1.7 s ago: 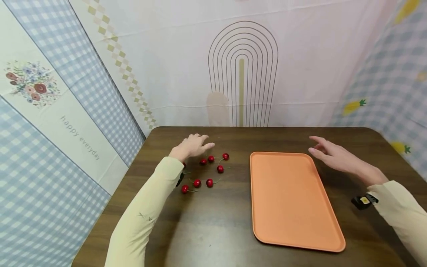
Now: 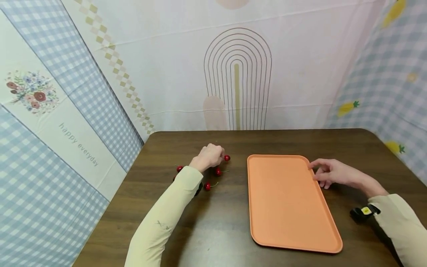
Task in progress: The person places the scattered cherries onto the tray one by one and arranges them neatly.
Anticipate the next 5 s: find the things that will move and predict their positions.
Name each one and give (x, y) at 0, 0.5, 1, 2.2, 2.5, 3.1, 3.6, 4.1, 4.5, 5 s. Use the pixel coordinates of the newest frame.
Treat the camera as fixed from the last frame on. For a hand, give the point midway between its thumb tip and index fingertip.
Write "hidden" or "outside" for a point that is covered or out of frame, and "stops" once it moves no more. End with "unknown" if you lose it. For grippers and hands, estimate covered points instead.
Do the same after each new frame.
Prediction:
red cherry with stem: (227, 158) (238, 161) (250, 160) (283, 168) (296, 171) stops
left hand: (223, 158) (234, 158) (247, 156) (282, 164) (294, 168) (290, 171) (286, 165) (267, 154) (240, 156) (222, 156)

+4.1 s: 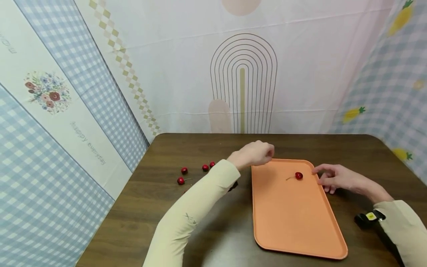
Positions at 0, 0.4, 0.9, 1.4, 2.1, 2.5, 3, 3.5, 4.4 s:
red cherry with stem: (212, 165) hidden hidden hidden hidden (239, 164) (262, 169) (275, 175) (279, 176)
left hand: (271, 158) (244, 158) (226, 158) (223, 164) (227, 159) (246, 157) (270, 163) (283, 169) (286, 171)

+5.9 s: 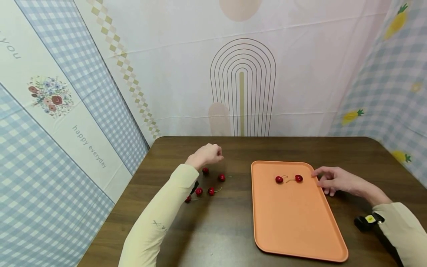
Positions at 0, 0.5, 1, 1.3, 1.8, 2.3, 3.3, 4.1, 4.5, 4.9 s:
red cherry with stem: (206, 171) (206, 171) (207, 172) (212, 170) (220, 162) (238, 159) (262, 172) (264, 177) stops
left hand: (223, 158) (209, 163) (206, 166) (205, 167) (212, 166) (229, 165) (252, 176) (253, 179) (255, 181) (256, 181)

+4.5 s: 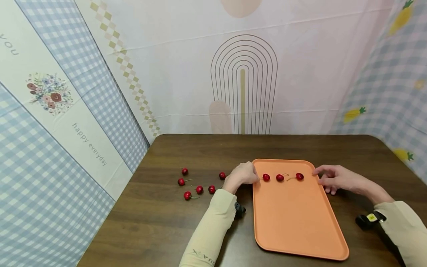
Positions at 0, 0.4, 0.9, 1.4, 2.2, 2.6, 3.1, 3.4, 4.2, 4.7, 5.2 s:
red cherry with stem: (222, 176) (222, 176) hidden hidden hidden hidden (225, 174) (229, 173) (264, 165) (286, 174) (302, 183)
left hand: (256, 180) (257, 180) (250, 171) (239, 168) (233, 172) (233, 171) (233, 166) (234, 162) (263, 156) (286, 164) (302, 173)

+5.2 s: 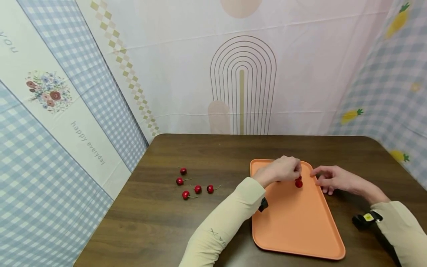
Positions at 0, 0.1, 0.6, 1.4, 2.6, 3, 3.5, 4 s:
red cherry with stem: (299, 183) (299, 185) (299, 187) (303, 193) stops
left hand: (299, 173) (299, 175) (286, 180) (293, 189) (276, 171) (267, 168) (251, 174) (240, 179)

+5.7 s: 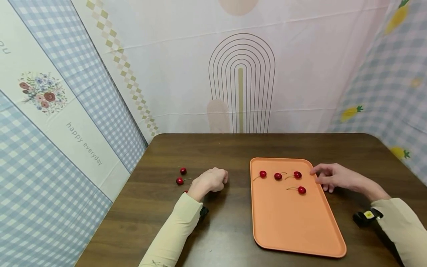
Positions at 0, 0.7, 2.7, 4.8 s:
red cherry with stem: hidden hidden (276, 184) (280, 194)
left hand: (222, 184) (222, 183) (279, 175) (267, 190)

